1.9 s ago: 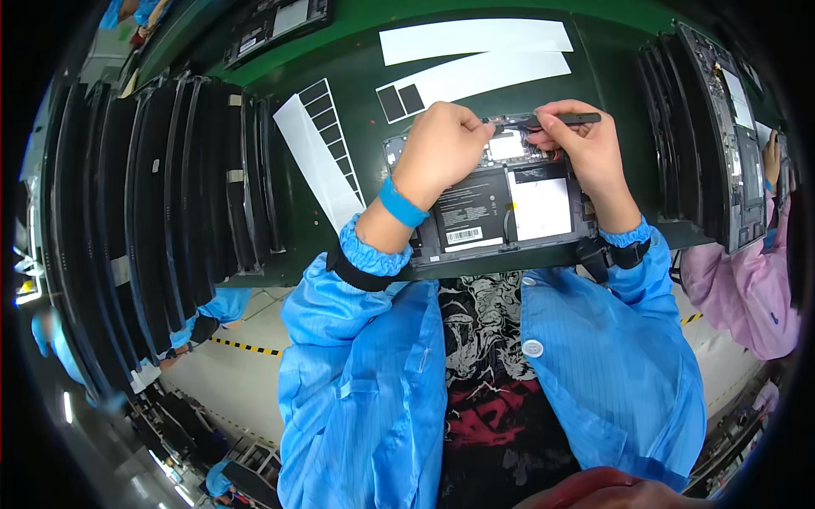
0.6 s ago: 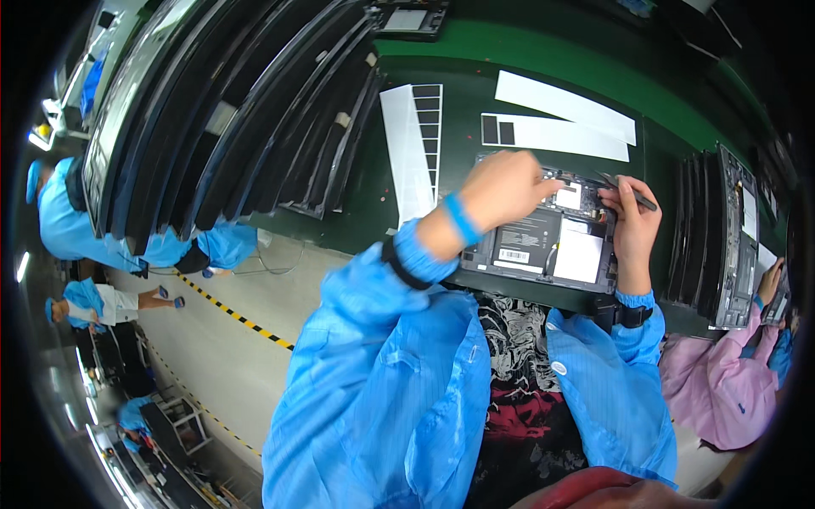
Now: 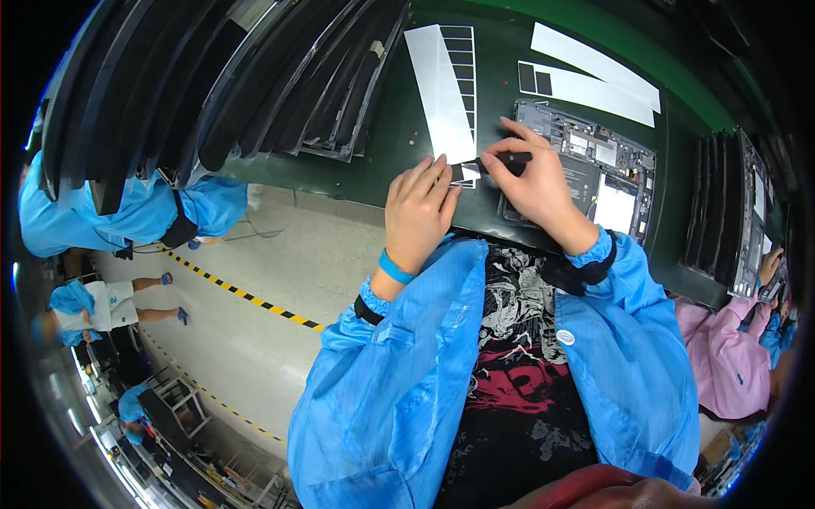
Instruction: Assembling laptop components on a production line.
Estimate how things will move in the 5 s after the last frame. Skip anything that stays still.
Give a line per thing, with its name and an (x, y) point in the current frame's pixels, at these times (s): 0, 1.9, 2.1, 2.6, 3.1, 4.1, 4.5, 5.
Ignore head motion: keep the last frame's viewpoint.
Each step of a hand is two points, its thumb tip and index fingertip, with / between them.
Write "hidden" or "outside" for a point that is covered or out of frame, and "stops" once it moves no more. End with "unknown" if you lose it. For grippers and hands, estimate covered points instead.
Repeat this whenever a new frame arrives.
black tweezers: (502, 159) (610, 147) (608, 146) (622, 145) (495, 173) (666, 176) (662, 172) (656, 173)
left hand: (455, 189)/(449, 170) (548, 199)/(559, 166) (561, 203)/(566, 160) (558, 201)/(564, 157) (461, 196)/(443, 168) (559, 205)/(556, 172) (630, 230)/(640, 189) (623, 240)/(629, 218)
right hand: (489, 160)/(489, 151) (601, 138)/(592, 134) (600, 138)/(592, 134) (612, 133)/(603, 125) (478, 171)/(483, 168) (658, 164)/(648, 157) (661, 163)/(650, 157) (651, 166)/(644, 160)

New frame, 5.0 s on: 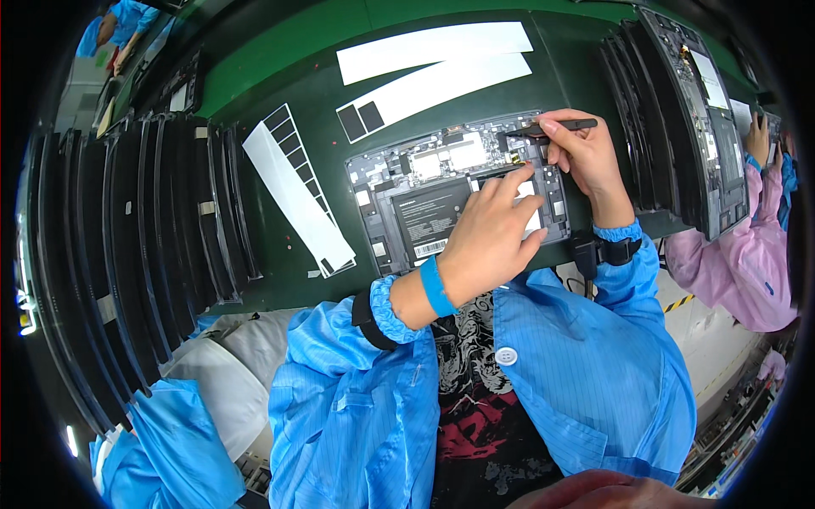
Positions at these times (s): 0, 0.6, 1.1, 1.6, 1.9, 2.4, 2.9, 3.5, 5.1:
black tweezers: (556, 127) (553, 123) hidden hidden hidden hidden hidden hidden (415, 72)
open laptop chassis with battery: (456, 193) (456, 193) (456, 193) (439, 104) outside (250, 34) stops
open laptop chassis with battery: hidden hidden outside outside outside outside outside (414, 64) (443, 198)
left hand: (538, 233)/(538, 203) (538, 224)/(530, 165) (518, 249)/(518, 191) (335, 242)/(307, 191) (407, 231)/(400, 212) (417, 234)/(413, 216) (426, 227)/(420, 202) (399, 67)/(400, 50) (408, 147)/(379, 106)
right hand: (545, 124)/(536, 119) (541, 121)/(532, 117) (573, 111)/(558, 100) (557, 100)/(565, 66) outside outside outside (461, 132)/(455, 93) (398, 77)/(402, 77)

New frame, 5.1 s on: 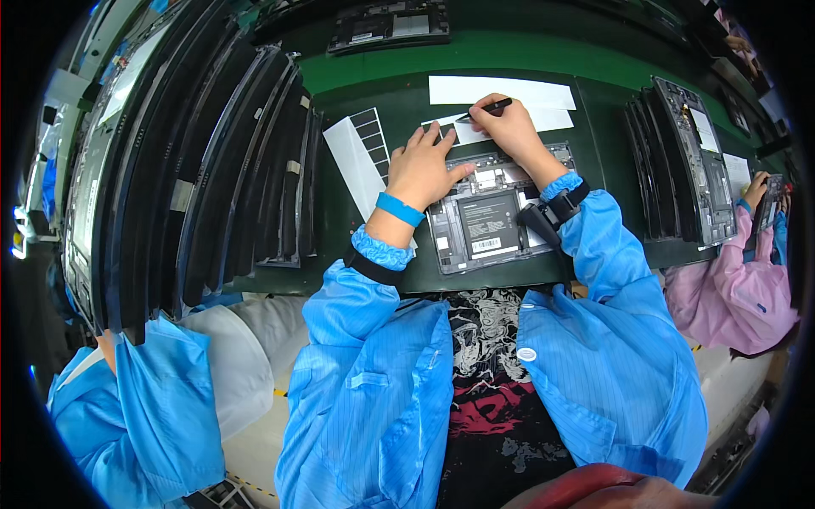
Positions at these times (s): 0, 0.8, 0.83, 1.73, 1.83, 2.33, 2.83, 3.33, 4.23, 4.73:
black tweezers: (485, 109) (517, 97) (528, 99) (551, 151) (549, 150) (548, 152) (577, 149) (422, 226) (526, 184) (514, 160)
white backing strip: (355, 168) (355, 168) (355, 168) (355, 168) (355, 168) (355, 168) (355, 168) (355, 168) (360, 190) (339, 169)
left hand: (471, 169)/(450, 132) (471, 169)/(451, 136) (471, 168)/(450, 135) (497, 160)/(485, 171) (501, 161)/(487, 172) (502, 164)/(484, 174) (423, 211)/(415, 208) (401, 256)/(384, 236) (385, 251)/(375, 235) (327, 269)/(293, 236)
right hand: (473, 111)/(473, 112) (502, 97)/(499, 98) (513, 96)/(509, 97) (535, 149)/(538, 148) (533, 150)/(536, 147) (532, 151)/(535, 151) (571, 141)/(563, 141) (413, 231)/(413, 221) (510, 182)/(505, 176) (502, 158)/(497, 157)

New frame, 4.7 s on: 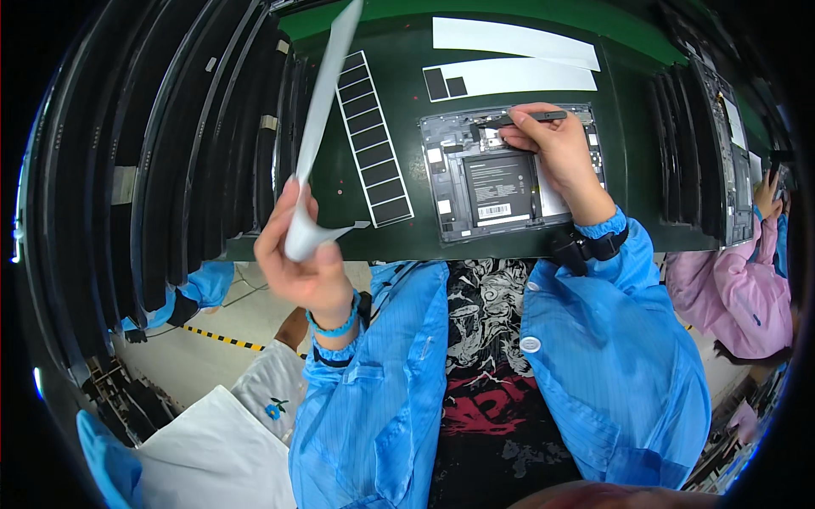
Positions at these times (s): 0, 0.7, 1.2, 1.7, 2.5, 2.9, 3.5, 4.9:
black tweezers: (528, 117) (528, 117) (527, 116) (500, 82) (424, 41) (422, 41) (419, 40) (450, 28)
left hand: (309, 250)/(269, 210) (407, 206)/(409, 174) (494, 188)/(487, 141) (403, 180)/(392, 142) (398, 94)/(386, 65) (398, 93)/(385, 66) (402, 93)/(382, 62) (405, 92)/(381, 56)
right hand: (516, 113)/(509, 111) (518, 113)/(511, 111) (517, 112)/(510, 107) (481, 78)/(477, 81) (412, 36)/(414, 39) (410, 35)/(413, 40) (406, 38)/(405, 37) (431, 24)/(428, 23)

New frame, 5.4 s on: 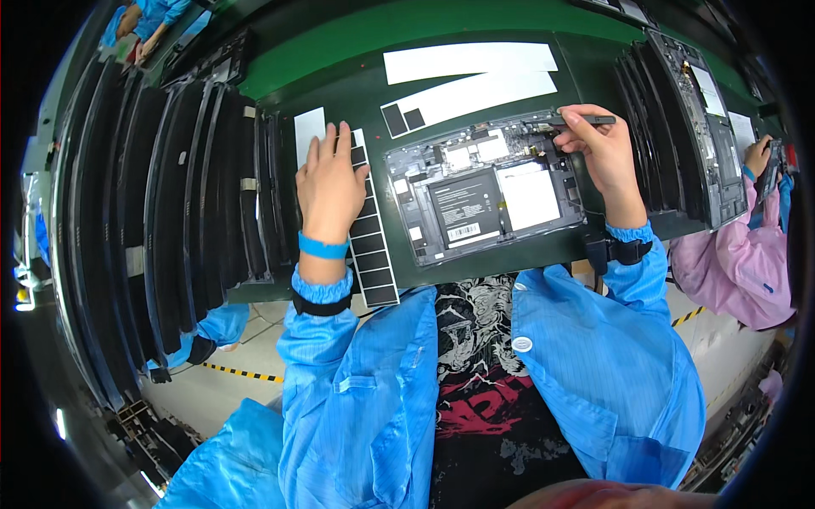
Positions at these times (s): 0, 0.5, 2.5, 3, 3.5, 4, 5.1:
black tweezers: (581, 120) (563, 126) (562, 114) (575, 161) (594, 165) hidden hidden
open laptop chassis with battery: (485, 188) (485, 188) (485, 188) (482, 185) (490, 187) (493, 183) (277, 43)
open laptop chassis with battery: (619, 10) (619, 10) (619, 10) (619, 10) (619, 10) (619, 10) outside
strip of black stickers: (367, 223) (367, 223) (367, 223) (356, 199) (336, 182) (345, 165) (301, 179)
left hand: (361, 166)/(341, 126) (530, 218)/(536, 170) (526, 217)/(532, 153) (393, 265)/(365, 226) (357, 226)/(348, 211) (360, 221)/(345, 202) (345, 212)/(325, 190)
right hand: (568, 112)/(558, 110) (558, 120)/(551, 113) (558, 106)/(546, 105) (553, 196)/(568, 159) (587, 173)/(588, 157) (585, 174)/(584, 146) outside

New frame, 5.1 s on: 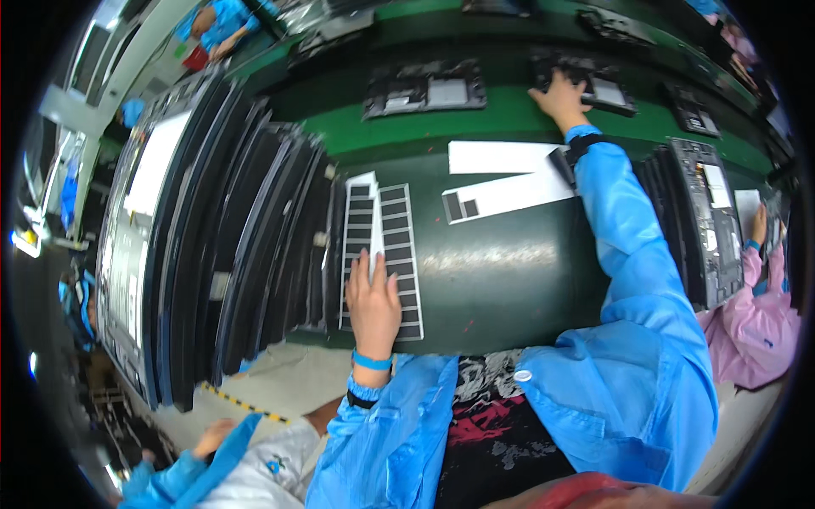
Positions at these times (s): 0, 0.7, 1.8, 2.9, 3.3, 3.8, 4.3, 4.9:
black tweezers: hidden hidden hidden (504, 172) (502, 180) (513, 175) (585, 220) (586, 221)
open laptop chassis with battery: (583, 81) (549, 93) (513, 90) (537, 285) stops
strip of black stickers: (401, 261) (419, 262) (419, 261) (416, 246) stops
left hand: (392, 279)/(377, 256) (432, 295)/(413, 268) (429, 290)/(411, 265) (487, 230)/(469, 199) (489, 236)/(471, 202) (490, 231)/(472, 201) (532, 233)/(517, 237) (535, 237)/(519, 241)
right hand: (531, 92)/(555, 68) (512, 123)/(522, 94) (567, 81)/(574, 73) (496, 168)/(491, 171) (497, 178)/(495, 177) (498, 173)/(494, 172) (578, 215)/(572, 212) (575, 219)/(571, 217)

